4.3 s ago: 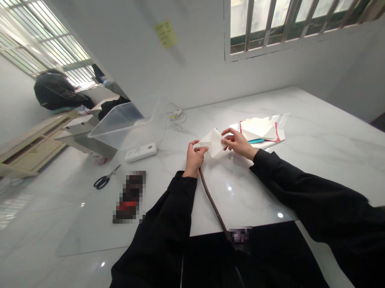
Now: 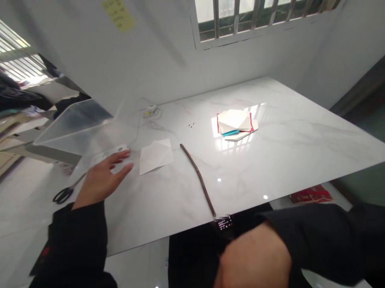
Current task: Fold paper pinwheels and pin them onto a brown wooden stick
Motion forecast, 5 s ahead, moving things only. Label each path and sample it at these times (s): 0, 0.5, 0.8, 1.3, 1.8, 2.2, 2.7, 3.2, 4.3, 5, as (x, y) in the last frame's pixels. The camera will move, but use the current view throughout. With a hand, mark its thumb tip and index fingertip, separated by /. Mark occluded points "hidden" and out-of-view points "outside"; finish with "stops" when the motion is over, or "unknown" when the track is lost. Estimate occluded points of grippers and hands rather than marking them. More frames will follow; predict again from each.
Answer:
cream paper square: (233, 119) (233, 119) (233, 119) (233, 119) (231, 120) (229, 122) (210, 104) (203, 134) (196, 144) (197, 145)
left hand: (133, 163)/(130, 153) (186, 145)/(188, 145) (190, 147)/(191, 147) (195, 150)/(194, 150) (198, 148)/(196, 148) (197, 148)/(196, 148) (195, 139)/(194, 135) (187, 133)/(195, 134) (197, 143)/(195, 137) (198, 144)/(195, 138)

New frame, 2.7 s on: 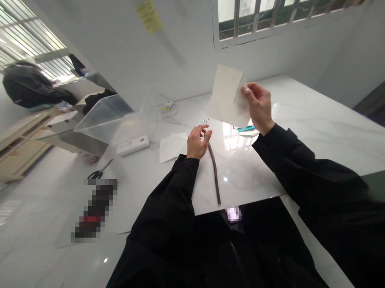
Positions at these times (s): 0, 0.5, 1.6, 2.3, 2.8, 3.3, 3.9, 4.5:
cream paper square: (230, 96) (220, 126) (213, 135) (214, 136) (214, 135) (213, 136) stops
left hand: (211, 131)/(210, 128) (206, 124)/(211, 126) (213, 134)/(210, 130) (215, 135)/(211, 131) (214, 135)/(210, 131) (214, 134)/(211, 131) (215, 136)/(212, 132) (216, 138)/(213, 133)
right hand: (243, 90)/(238, 97) (223, 121)/(226, 123) (217, 127)/(224, 132) (215, 131)/(226, 134) (216, 130)/(222, 136) (216, 132)/(222, 138) (215, 133)/(221, 138) (217, 127)/(220, 135)

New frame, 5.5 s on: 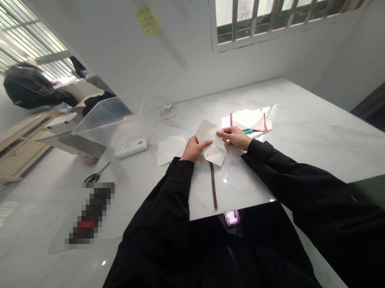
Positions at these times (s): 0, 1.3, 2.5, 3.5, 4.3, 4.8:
cream paper square: (211, 142) (206, 137) (209, 140) (213, 139) (215, 136) (220, 128)
left hand: (213, 142)/(210, 136) (208, 137)/(205, 132) (211, 139)/(208, 134) (211, 137)/(210, 133) (209, 136)/(205, 129) (215, 142)/(211, 137)
right hand: (215, 133)/(223, 139) (214, 139)/(224, 144) (213, 141)/(220, 145) (213, 140)/(213, 140) (214, 136)/(216, 139) (219, 128)/(221, 131)

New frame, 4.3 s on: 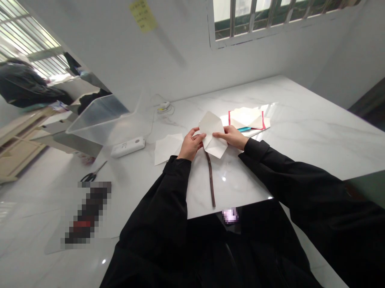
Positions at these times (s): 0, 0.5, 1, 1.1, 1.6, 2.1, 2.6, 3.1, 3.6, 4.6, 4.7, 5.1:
cream paper square: (213, 134) (218, 126) (217, 124) (216, 124) (215, 126) (215, 127) (214, 126) (214, 127) (206, 123) stops
left hand: (207, 134)/(203, 127) (213, 140)/(209, 136) (213, 137)/(208, 138) (214, 138)/(209, 137) (217, 141)/(212, 142) (216, 139)/(206, 125) (214, 137)/(210, 131) (213, 136)/(210, 134) (205, 132)/(201, 132) stops
right hand: (212, 134)/(215, 137) (217, 126)/(219, 129) (215, 127)/(220, 132) (215, 127)/(220, 132) (215, 130)/(218, 135) (214, 131)/(216, 135) (213, 131)/(216, 135) (212, 132)/(217, 135) (214, 137)/(216, 142) stops

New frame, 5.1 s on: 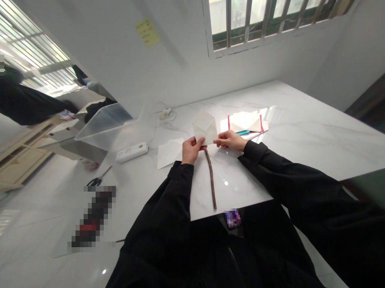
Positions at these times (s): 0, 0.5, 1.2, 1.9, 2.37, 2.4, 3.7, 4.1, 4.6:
cream paper square: (205, 128) (206, 127) (217, 140) (217, 148) (217, 153) (217, 153) (217, 152) (216, 151) (219, 149)
brown wooden stick: (212, 175) (212, 175) (212, 173) (179, 149) (181, 158) stops
left hand: (206, 137)/(204, 137) (209, 142)/(198, 127) (213, 149)/(205, 135) (192, 163)/(191, 157) (211, 170)/(212, 162) (210, 169)/(212, 162) (211, 167)/(210, 168) (210, 164)/(210, 167) (210, 162)/(210, 165)
right hand: (212, 142)/(219, 146) (211, 139)/(219, 143) (225, 143)/(228, 143) (224, 153)/(223, 153) (228, 160)/(228, 161) (228, 160)/(228, 161) (229, 162)/(228, 162) (228, 159)/(227, 158) (228, 158)/(224, 154)

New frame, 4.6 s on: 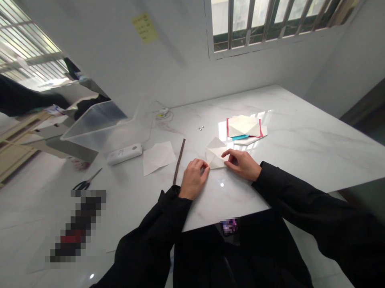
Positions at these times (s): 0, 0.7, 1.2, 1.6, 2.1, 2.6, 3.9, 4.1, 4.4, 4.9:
left hand: (208, 167)/(208, 170) (213, 167)/(211, 171) (214, 169)/(211, 172) (214, 168)/(212, 170) (215, 168)/(213, 169) (215, 169)/(213, 169) (217, 190)/(218, 170) stops
right hand: (226, 163)/(223, 159) (224, 164)/(227, 166) (225, 164)/(226, 166) (225, 164)/(224, 162) (226, 163)/(224, 161) (225, 163)/(221, 163) (228, 166)/(219, 166) (228, 168)/(218, 166) (221, 183)/(211, 174) (234, 185)/(226, 166)

